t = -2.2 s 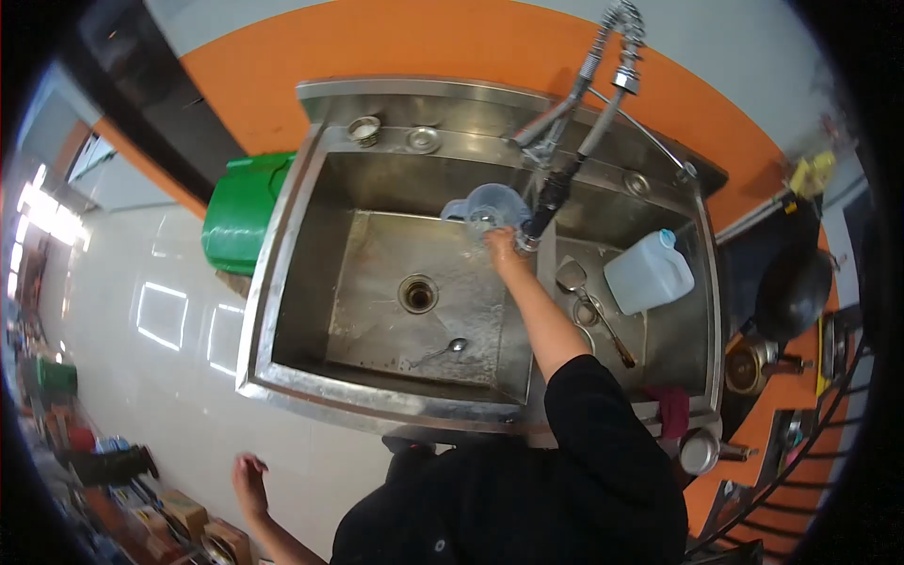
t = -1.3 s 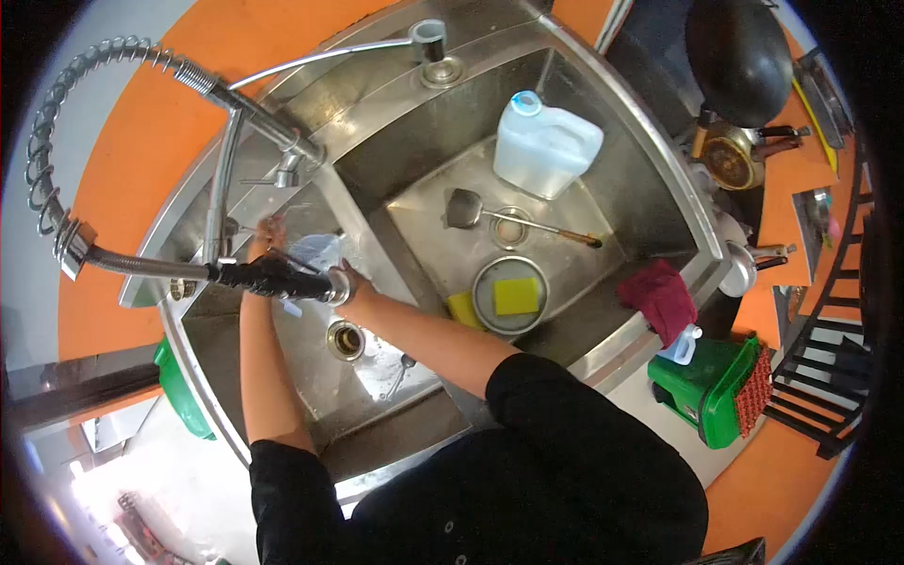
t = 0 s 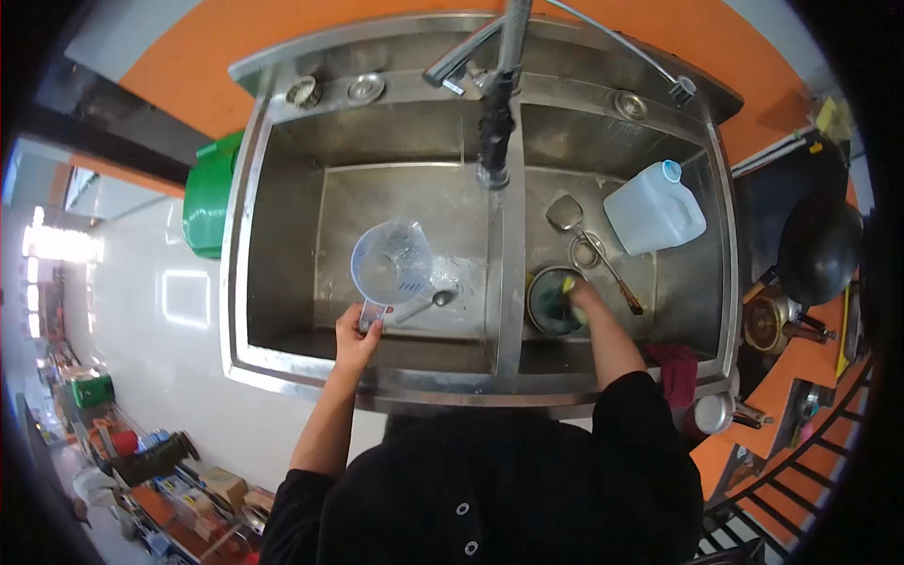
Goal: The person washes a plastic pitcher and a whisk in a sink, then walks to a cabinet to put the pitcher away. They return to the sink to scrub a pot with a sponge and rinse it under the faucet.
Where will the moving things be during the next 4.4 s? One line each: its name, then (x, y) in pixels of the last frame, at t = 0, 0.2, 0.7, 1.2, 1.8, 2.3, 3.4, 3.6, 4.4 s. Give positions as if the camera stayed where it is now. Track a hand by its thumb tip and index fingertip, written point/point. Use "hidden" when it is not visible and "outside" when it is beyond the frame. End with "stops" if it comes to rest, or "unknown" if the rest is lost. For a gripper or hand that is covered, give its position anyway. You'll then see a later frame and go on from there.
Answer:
clear plastic measuring pitcher: (391, 263) (409, 276) (399, 286) (373, 301) (371, 309) (379, 308) (372, 287) (372, 293) (414, 304)
yellow sponge: (569, 287) (587, 277) (396, 268) hidden hidden hidden (409, 275) (416, 282) (389, 308)
left hand: (383, 322)/(383, 315) (395, 327)/(392, 320) (396, 324)/(388, 317) (387, 319)/(375, 317) (401, 339)/(382, 337) (410, 336)/(388, 334) (383, 329)/(357, 342) (386, 341)/(360, 348) (441, 339)/(419, 344)
right hand: (566, 298)/(569, 287) (578, 279)/(574, 262) (400, 283)/(391, 263) (398, 293)/(387, 279) (370, 307)/(367, 302) (386, 323)/(378, 321) (431, 262)/(414, 254) (422, 289)/(419, 260) (398, 295)/(392, 298)

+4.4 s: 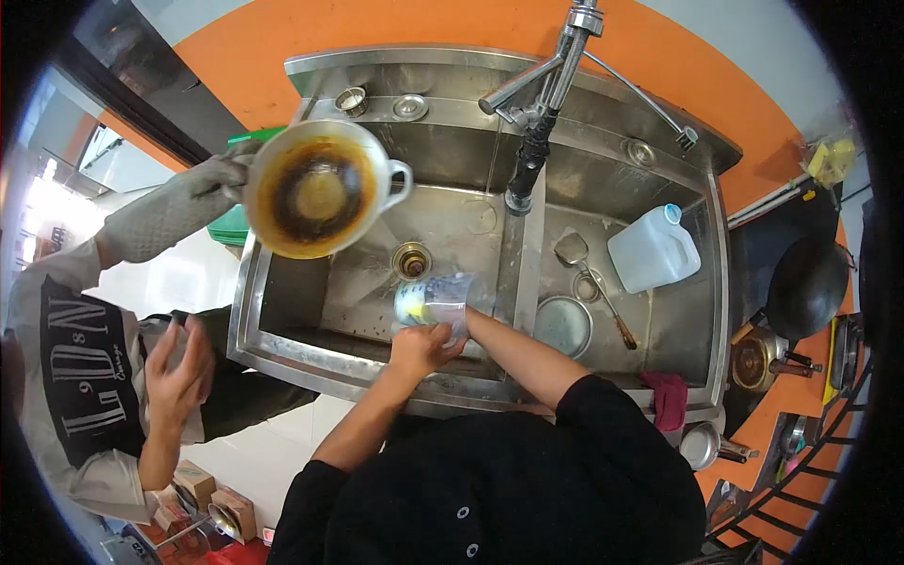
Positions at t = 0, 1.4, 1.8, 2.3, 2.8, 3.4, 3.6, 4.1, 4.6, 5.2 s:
clear plastic measuring pitcher: (439, 304) (455, 310) (431, 301) (440, 293) (433, 294) (439, 317) (444, 323) (462, 276) (496, 177) (496, 165)
yellow sponge: (414, 305) hidden (463, 325) (460, 293) (460, 281) (420, 314) (470, 317) (604, 322) (592, 331) (580, 305)
left hand: (459, 338)/(439, 341) (462, 358)/(443, 351) (441, 347)/(424, 342) (445, 345)/(428, 339) (432, 333)/(417, 326) (452, 351)/(436, 342) (450, 354)/(437, 345) (446, 297)/(428, 297) (491, 192)/(483, 195) (484, 187)/(480, 193)
right hand: (421, 296)/(415, 299) (441, 290)/(424, 297) (461, 304)/(446, 310) (430, 306)/(436, 295) (445, 304)/(448, 287) (434, 348)/(421, 339) (440, 342)/(434, 332) (596, 342)/(599, 320) (605, 347)/(605, 337) (530, 156)/(521, 159)

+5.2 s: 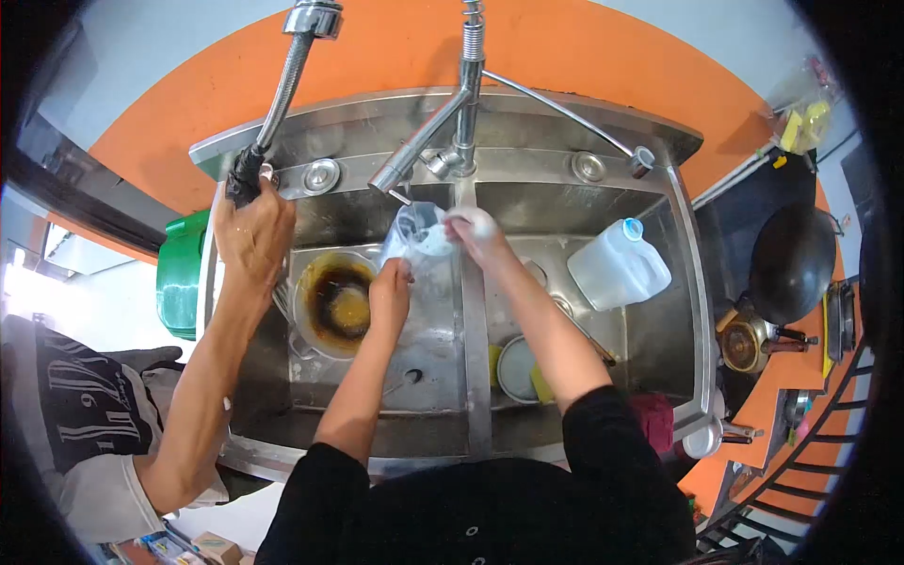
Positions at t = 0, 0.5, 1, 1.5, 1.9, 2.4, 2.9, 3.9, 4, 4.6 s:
clear plastic measuring pitcher: (417, 236) (407, 268) (411, 260) (404, 244) (404, 215) (402, 235) (395, 242) (416, 242) (416, 235) (412, 252)
left hand: (407, 266)/(405, 270) (386, 298)/(394, 306) (399, 301)/(404, 297) (422, 291)/(414, 273) (410, 311)/(407, 289) (390, 333)/(389, 316) (392, 338)/(389, 324) (401, 352)/(402, 337) (405, 355)/(407, 341) (406, 367)/(408, 356)
right hand: (453, 218)/(444, 222) (377, 206)/(393, 220) (374, 182)/(386, 192) (376, 256)/(379, 256) (400, 264)/(397, 259) (400, 283)/(395, 277) (386, 221)/(400, 222) (405, 261)/(409, 262) (407, 270)/(407, 267) (409, 281)/(411, 278)

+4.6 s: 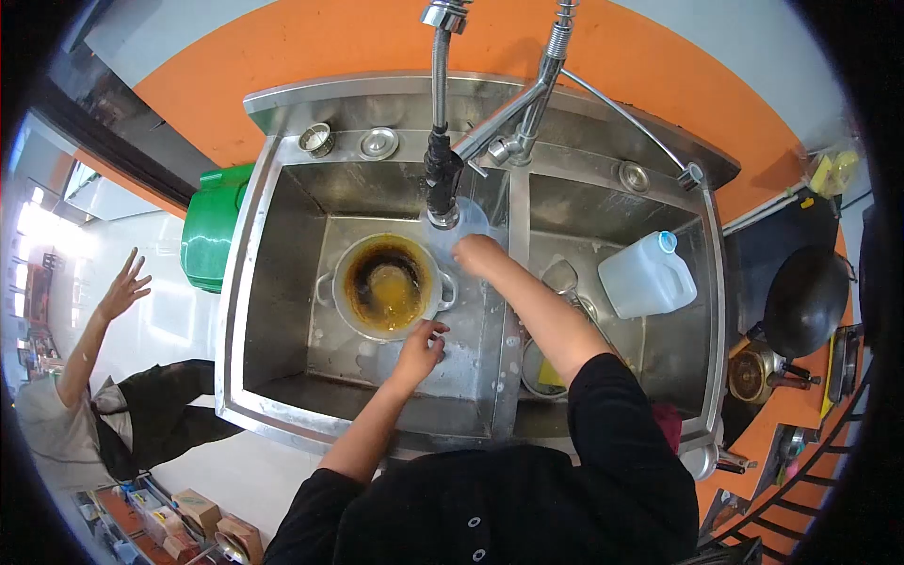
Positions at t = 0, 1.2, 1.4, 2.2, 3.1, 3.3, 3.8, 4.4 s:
clear plastic measuring pitcher: (460, 230) (467, 227) (461, 215) (445, 261) (476, 212) (474, 216) (462, 240) (460, 234)
left hand: (440, 341)/(444, 331) (464, 233)/(471, 211) (433, 268)/(426, 242) (429, 254)/(437, 256) (437, 270)/(433, 259) (426, 255)/(429, 258) (441, 249)/(438, 242) (442, 250)/(440, 242)
right hand: (454, 258)/(456, 255) (456, 253)/(458, 251) (448, 236)/(448, 230) (438, 214)/(442, 223) (472, 241)/(462, 236) (477, 253)/(467, 247) (479, 233)/(475, 228) (480, 228)/(478, 225)

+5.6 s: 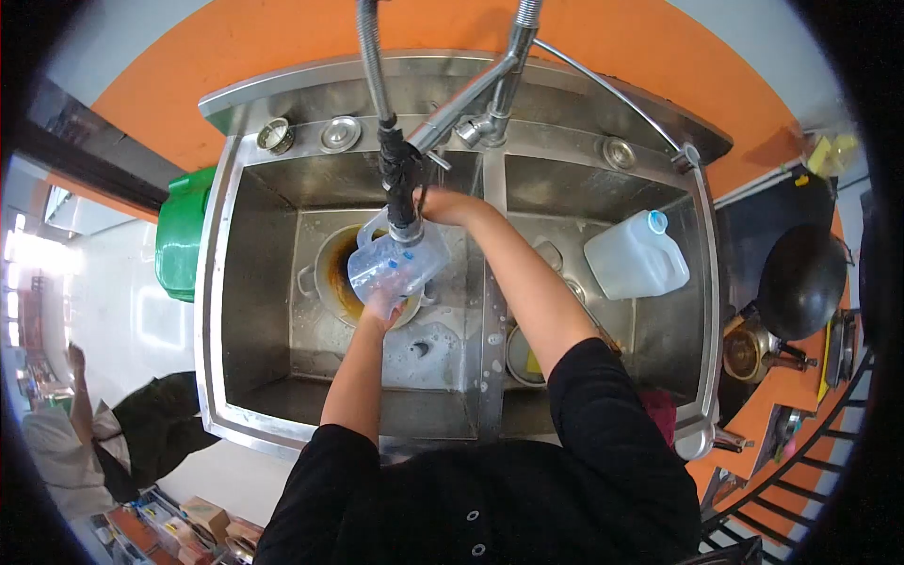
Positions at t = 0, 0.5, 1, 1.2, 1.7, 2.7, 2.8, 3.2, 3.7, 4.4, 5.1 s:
clear plastic measuring pitcher: (397, 263) (407, 214) (437, 216) (439, 230) (390, 330) (369, 474) (361, 468) (292, 303) outside outside outside
left hand: (396, 273)/(399, 268) (367, 237)/(385, 228) (420, 256)/(437, 244) (418, 277)/(438, 266) (350, 347)/(354, 332) (348, 496)/(351, 504) (344, 489)/(347, 501) (292, 334)/(308, 311) outside outside unknown
right hand: (403, 212)/(396, 209) (439, 203)/(445, 179) (487, 201)/(481, 196) (492, 239)/(486, 233) (474, 344)/(472, 332) (458, 556)/(479, 521) (482, 556)/(490, 534) outside outside outside outside

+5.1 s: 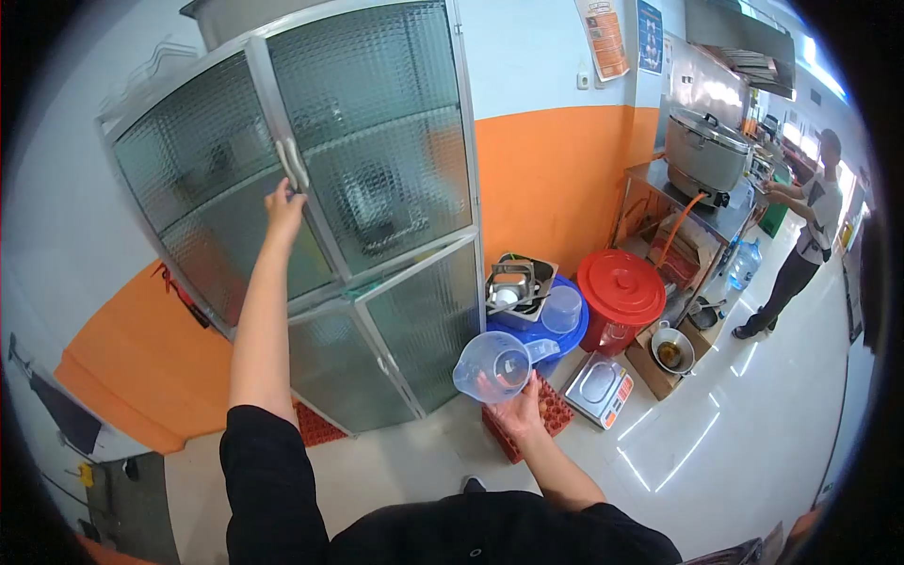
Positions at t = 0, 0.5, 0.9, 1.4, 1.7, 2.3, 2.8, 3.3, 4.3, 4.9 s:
clear plastic measuring pitcher: (494, 367) (455, 337) (524, 338) (469, 343) (317, 129) (299, 110) hidden hidden hidden hidden
textured glass cabinet door: (379, 134) (381, 151) (443, 124) (443, 124) (443, 124) (443, 124) (507, 165) hidden hidden hidden
textured glass cabinet door: (219, 191) (219, 191) (207, 189) (205, 186) (186, 192) (217, 203) hidden hidden hidden hidden
left hand: (304, 198)/(293, 182) (330, 225)/(327, 206) (301, 184)/(276, 159) (279, 235)/(261, 209) (242, 287)/(235, 246) (265, 256)/(257, 218) (477, 367)/(494, 340) (544, 503)/(550, 475) unknown
right hand: (537, 371)/(497, 370) (500, 329)/(466, 334) (556, 339)/(525, 320) (552, 333)/(516, 290) (376, 116)/(408, 104) (348, 263)/(343, 250) outside outside unknown

